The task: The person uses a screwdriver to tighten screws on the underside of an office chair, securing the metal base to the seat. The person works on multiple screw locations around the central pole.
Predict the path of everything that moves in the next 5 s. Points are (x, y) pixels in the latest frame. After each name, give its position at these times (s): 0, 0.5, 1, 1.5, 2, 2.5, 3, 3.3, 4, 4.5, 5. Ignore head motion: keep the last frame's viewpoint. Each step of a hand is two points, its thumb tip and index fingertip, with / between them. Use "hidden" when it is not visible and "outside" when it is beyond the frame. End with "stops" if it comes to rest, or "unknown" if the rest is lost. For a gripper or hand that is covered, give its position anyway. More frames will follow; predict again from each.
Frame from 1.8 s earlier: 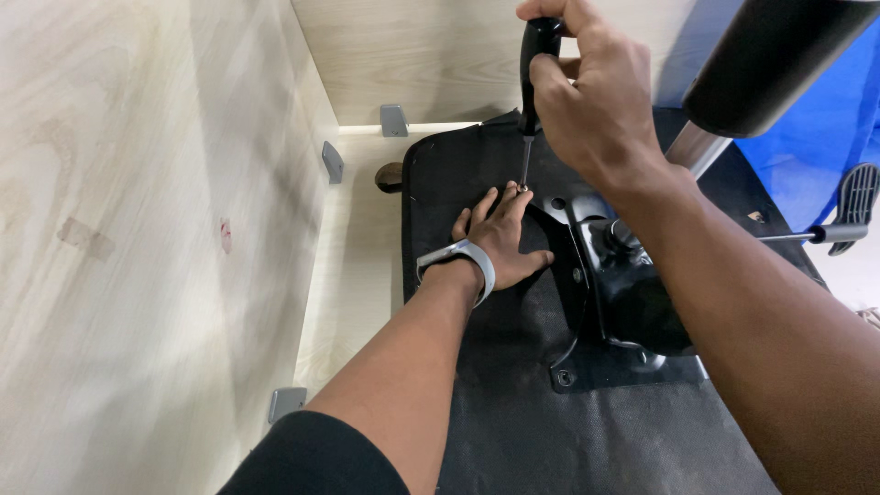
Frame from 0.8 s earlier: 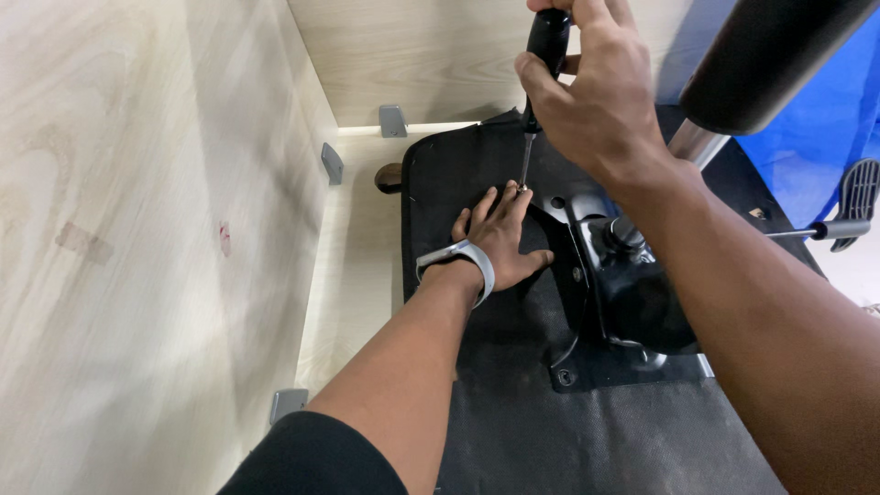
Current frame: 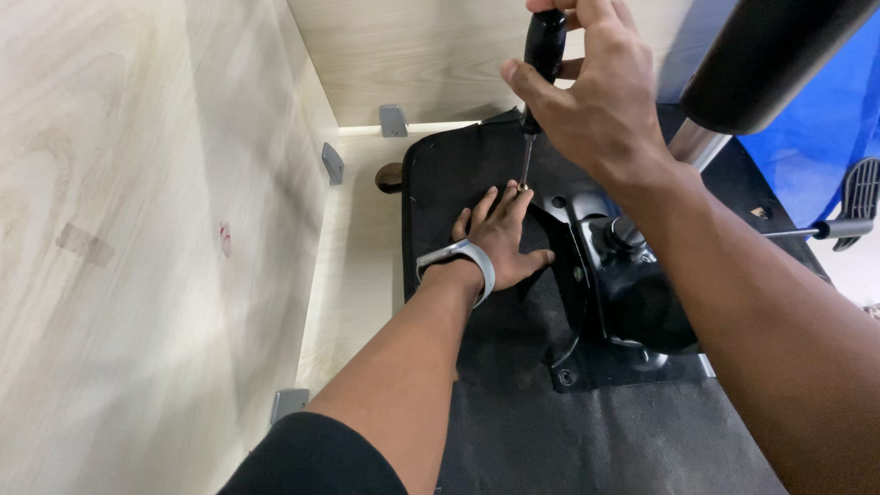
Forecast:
left hand: (550, 261)/(526, 189) (548, 263)/(526, 191) (548, 262)/(525, 192) (548, 262)/(523, 191) (547, 263)/(523, 191) (546, 264)/(523, 192) (547, 262)/(524, 191) (548, 264)/(523, 192) (547, 263)/(523, 191) (545, 259)/(521, 192) (541, 202)/(516, 155)
right hand: (515, 60)/(541, 7) (536, 55)/(526, 11) (524, 48)/(545, 11) (541, 58)/(550, 14) (543, 63)/(530, 22) (531, 58)/(528, 24) (517, 56)/(529, 23) (528, 59)/(523, 22) (516, 63)/(537, 18) (550, 59)/(529, 7) (507, 67)/(535, 15)

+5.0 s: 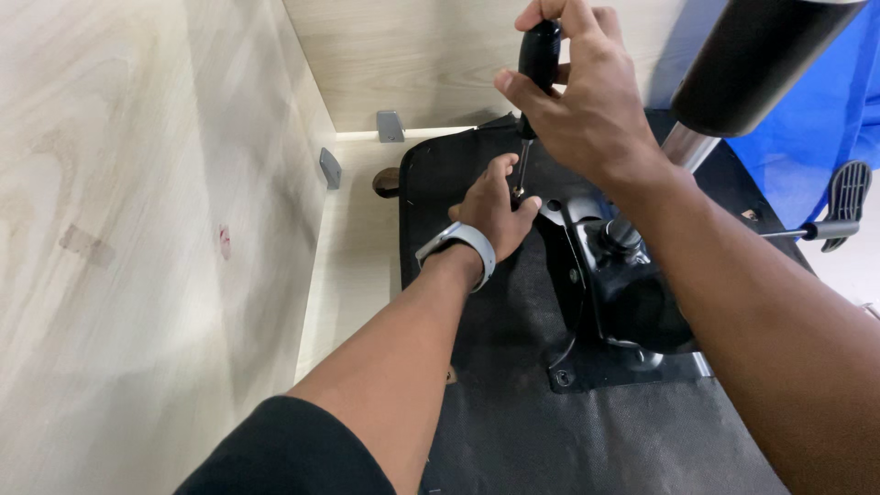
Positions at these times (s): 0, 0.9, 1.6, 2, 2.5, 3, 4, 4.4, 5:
left hand: (536, 205)/(511, 159) (531, 134)/(520, 106) (540, 128)/(524, 120) (538, 120)/(528, 104) (545, 122)/(524, 112) (537, 124)/(525, 119) (536, 217)/(508, 175) (528, 231)/(506, 178) (532, 239)/(505, 184)
right hand: (502, 73)/(528, 22) (532, 72)/(513, 27) (512, 65)/(514, 30) (541, 59)/(517, 21) (512, 61)/(520, 24) (519, 56)/(509, 26) (515, 66)/(511, 18) (529, 67)/(519, 10) (520, 63)/(507, 17)

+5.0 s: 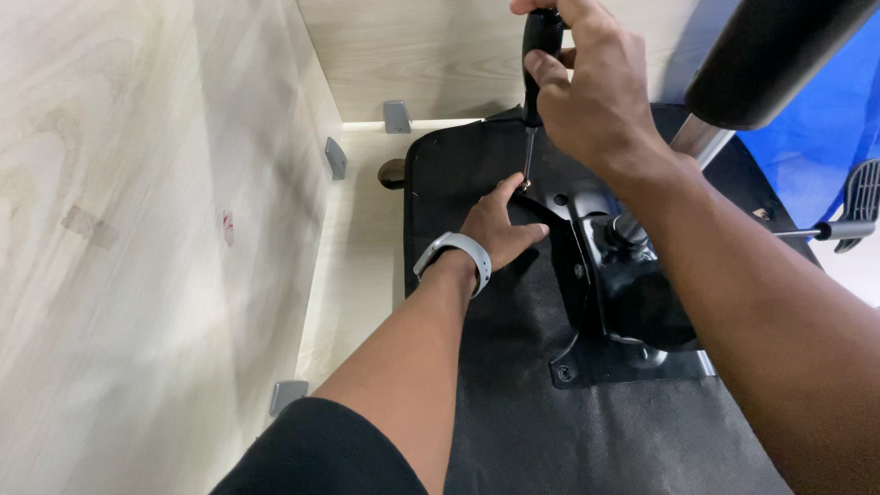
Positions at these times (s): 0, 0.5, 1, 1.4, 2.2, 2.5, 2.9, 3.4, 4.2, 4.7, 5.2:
right hand: (534, 55)/(522, 7) (508, 61)/(527, 15) (538, 58)/outside (519, 48)/(525, 8) (527, 44)/(541, 4) (546, 45)/outside (524, 50)/(541, 6) (559, 47)/(551, 4) (555, 50)/outside (542, 49)/(535, 12) (528, 50)/(548, 12)

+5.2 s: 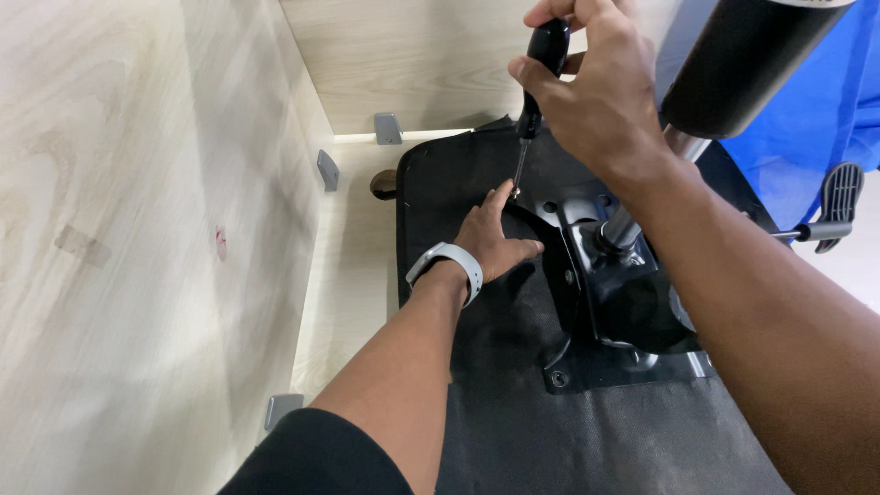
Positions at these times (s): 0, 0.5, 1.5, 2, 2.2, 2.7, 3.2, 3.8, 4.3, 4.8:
right hand: (518, 58)/(536, 21) (538, 64)/(536, 5) (526, 65)/(536, 11) (523, 63)/(522, 18) (537, 70)/(527, 22) (516, 62)/(523, 23) (521, 57)/(539, 8) (537, 54)/(525, 6) (525, 64)/(526, 13) (514, 61)/(534, 21)

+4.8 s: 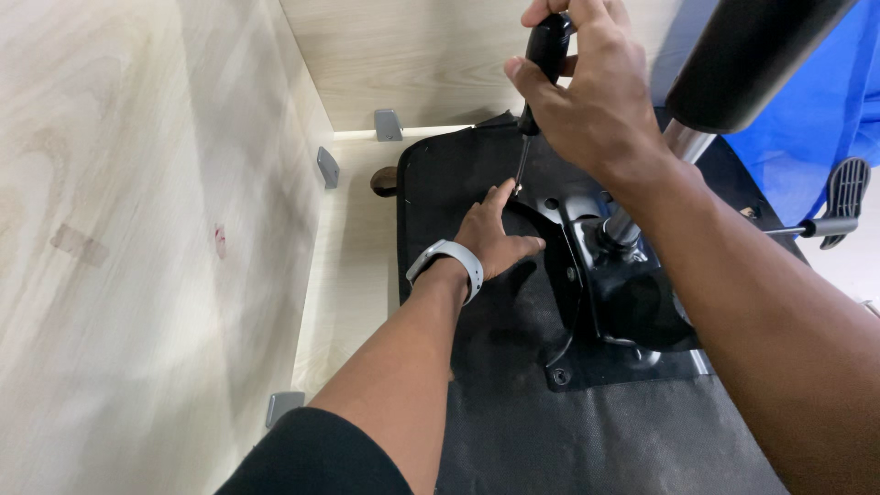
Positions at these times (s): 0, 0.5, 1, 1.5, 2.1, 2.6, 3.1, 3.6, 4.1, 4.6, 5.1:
black-handled screwdriver: (533, 98) (532, 92) (527, 94) (520, 96) (543, 92) (543, 94) (535, 106) (514, 251) (516, 323) (504, 329) (507, 328)
small metal screw: (517, 188) (517, 187) (517, 186) (518, 189) (521, 195) (522, 195) (491, 188) (484, 211) (486, 256) (486, 260) (502, 294)
left hand: (541, 248)/(509, 180) (540, 247)/(509, 179) (540, 246)/(508, 179) (536, 242)/(507, 179) (522, 207)/(523, 186) (520, 200)/(528, 194) (493, 185)/(493, 186) (479, 196)/(494, 212) (481, 243)/(496, 245) (476, 254)/(494, 265) (483, 259)/(489, 271)
right hand: (514, 59)/(534, 19) (537, 56)/(548, 20) (520, 65)/(541, 21) (529, 68)/(528, 8) (554, 61)/(554, 21) (565, 58)/(568, 40) (543, 54)/(555, 32) (506, 186)/(513, 143) (501, 265)/(503, 233) (495, 280)/(487, 252) (511, 295)/(521, 288)

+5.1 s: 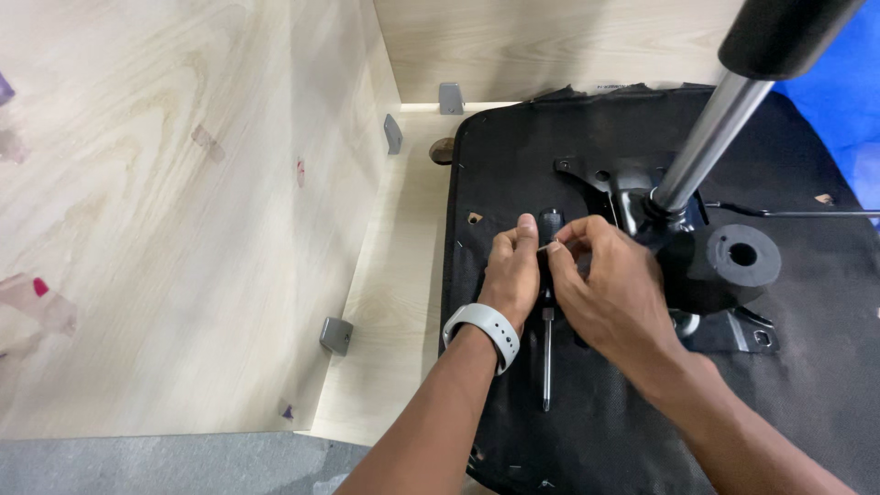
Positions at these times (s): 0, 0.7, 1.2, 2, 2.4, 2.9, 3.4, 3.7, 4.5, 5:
black-handled screwdriver: (547, 289) (574, 261) (583, 268) (580, 259) (661, 255) (773, 229) outside outside (856, 282) (856, 285)
small metal screw: (546, 247) (600, 327) (644, 348) (751, 323) (810, 322) outside outside (857, 323) outside hidden
left hand: (530, 219)/(533, 237) (587, 264)/(562, 234) (595, 279)/(576, 245) (588, 272)/(568, 236) (669, 267)/(648, 223) (785, 256)/(757, 207) outside outside/(875, 248) (878, 298)/(839, 263) outside/(846, 261)
right hand: (554, 246)/(564, 244) (609, 329)/(615, 320) (660, 344)/(645, 334) (775, 321)/(753, 308) (836, 317)/(812, 307) outside outside (862, 320)/(852, 316) outside outside/(829, 282)

